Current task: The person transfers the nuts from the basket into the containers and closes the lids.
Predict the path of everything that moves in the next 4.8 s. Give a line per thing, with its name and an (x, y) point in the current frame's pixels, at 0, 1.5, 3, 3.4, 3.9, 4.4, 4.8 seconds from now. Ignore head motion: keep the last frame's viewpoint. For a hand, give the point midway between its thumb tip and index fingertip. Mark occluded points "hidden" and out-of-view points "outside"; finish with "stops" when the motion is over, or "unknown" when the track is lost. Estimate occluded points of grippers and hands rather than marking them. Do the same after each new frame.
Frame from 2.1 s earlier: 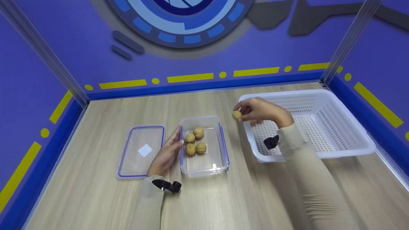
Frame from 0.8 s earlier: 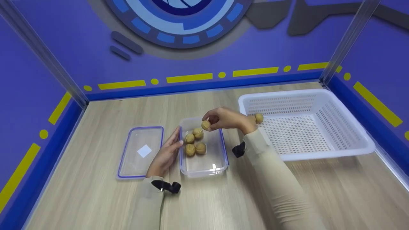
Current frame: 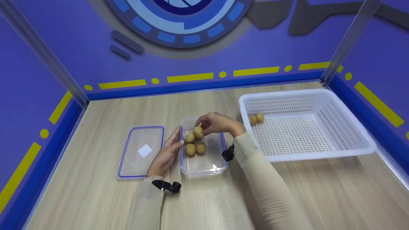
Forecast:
small tan walnut: (198, 131) (197, 139) stops
right hand: (201, 134) (200, 140) (205, 131) (212, 124) (224, 117) (241, 112) (250, 111)

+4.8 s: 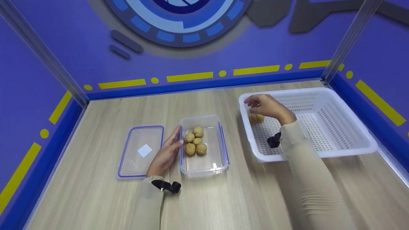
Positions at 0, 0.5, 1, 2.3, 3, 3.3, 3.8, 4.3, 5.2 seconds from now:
large tan walnut: (252, 119) (252, 119) (252, 119) (254, 127) (254, 125) (255, 123) (255, 120) (255, 116) (252, 110)
right hand: (250, 110) (254, 114) (254, 120) (256, 131) (255, 129) (257, 128) (257, 125) (258, 121) (254, 115)

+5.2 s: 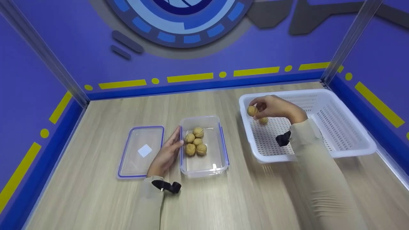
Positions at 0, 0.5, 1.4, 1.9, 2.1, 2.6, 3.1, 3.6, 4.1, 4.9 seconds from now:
large tan walnut: (252, 111) (246, 110) (227, 113) (218, 117) (215, 118) (208, 122) (201, 128) (199, 132) (201, 135) (203, 138)
right hand: (254, 116) (248, 115) (230, 118) (221, 122) (218, 123) (210, 128) (205, 132) (203, 137) (206, 139) (208, 142)

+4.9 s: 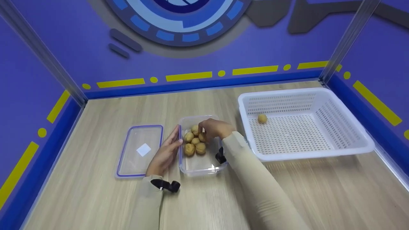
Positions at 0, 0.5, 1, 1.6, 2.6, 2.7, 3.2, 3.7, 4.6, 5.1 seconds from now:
right hand: (207, 141) (207, 140) (206, 140) (204, 139) (211, 125) (213, 123) (222, 119) (237, 112) (255, 112) (260, 115)

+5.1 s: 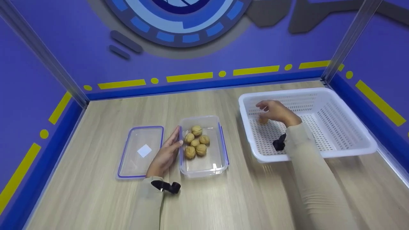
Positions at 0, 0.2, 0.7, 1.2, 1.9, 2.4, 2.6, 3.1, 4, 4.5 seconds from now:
tan walnut: (263, 120) (263, 120) (262, 119) (261, 122) (261, 125) (261, 124) (260, 122) (258, 117) (258, 112) (254, 108)
right hand: (260, 115) (261, 116) (263, 121) (264, 125) (263, 130) (262, 130) (261, 128) (260, 123) (259, 117) (256, 112)

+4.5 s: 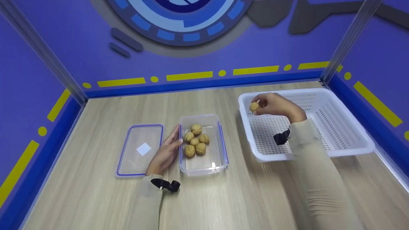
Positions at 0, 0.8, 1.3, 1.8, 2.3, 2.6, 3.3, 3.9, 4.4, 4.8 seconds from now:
tan walnut: (254, 107) (239, 105) (226, 108) (215, 111) (208, 116) (204, 119) (204, 124) (204, 127) stops
right hand: (255, 111) (241, 111) (227, 113) (217, 117) (210, 122) (207, 125) (207, 128) stops

